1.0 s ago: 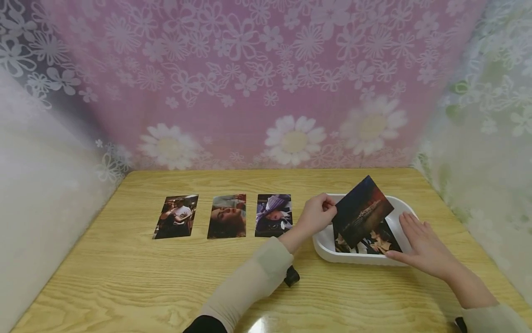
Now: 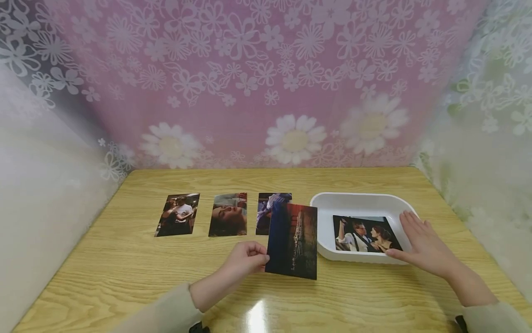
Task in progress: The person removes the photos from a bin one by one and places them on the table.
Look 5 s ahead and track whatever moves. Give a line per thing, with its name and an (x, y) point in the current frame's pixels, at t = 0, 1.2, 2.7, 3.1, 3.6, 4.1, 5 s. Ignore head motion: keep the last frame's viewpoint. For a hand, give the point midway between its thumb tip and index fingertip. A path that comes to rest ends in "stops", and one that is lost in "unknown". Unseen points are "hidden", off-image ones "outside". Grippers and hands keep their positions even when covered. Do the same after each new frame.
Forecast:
dark photo of a ship at sunset: (293, 240) (275, 273) (280, 276) stops
left hand: (275, 256) (260, 289) (323, 211) (351, 201) (362, 214) (355, 229) (353, 225)

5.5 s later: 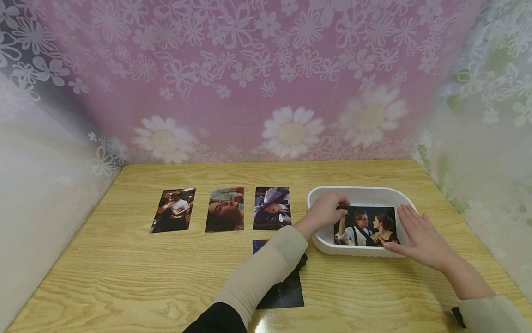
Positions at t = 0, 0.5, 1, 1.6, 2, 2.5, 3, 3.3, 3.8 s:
photo of a dancing couple, man in suspenders: (365, 227) (361, 198) (334, 181) (259, 217) (230, 254) (219, 266) (219, 271) stops
left hand: (353, 209) (345, 192) (313, 190) (243, 236) (215, 270) (204, 288) (202, 290) (212, 275) (300, 218)

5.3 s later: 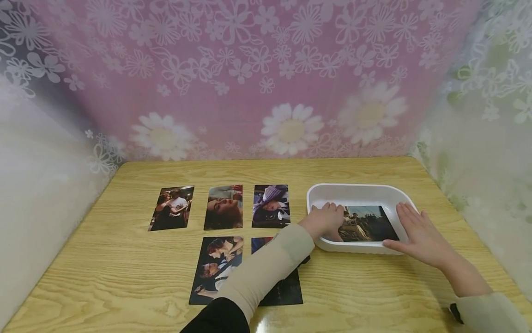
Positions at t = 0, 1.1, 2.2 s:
photo of an outdoor scene with pale sky: (364, 224) (364, 223) (244, 207)
left hand: (349, 223) (349, 206) (225, 221)

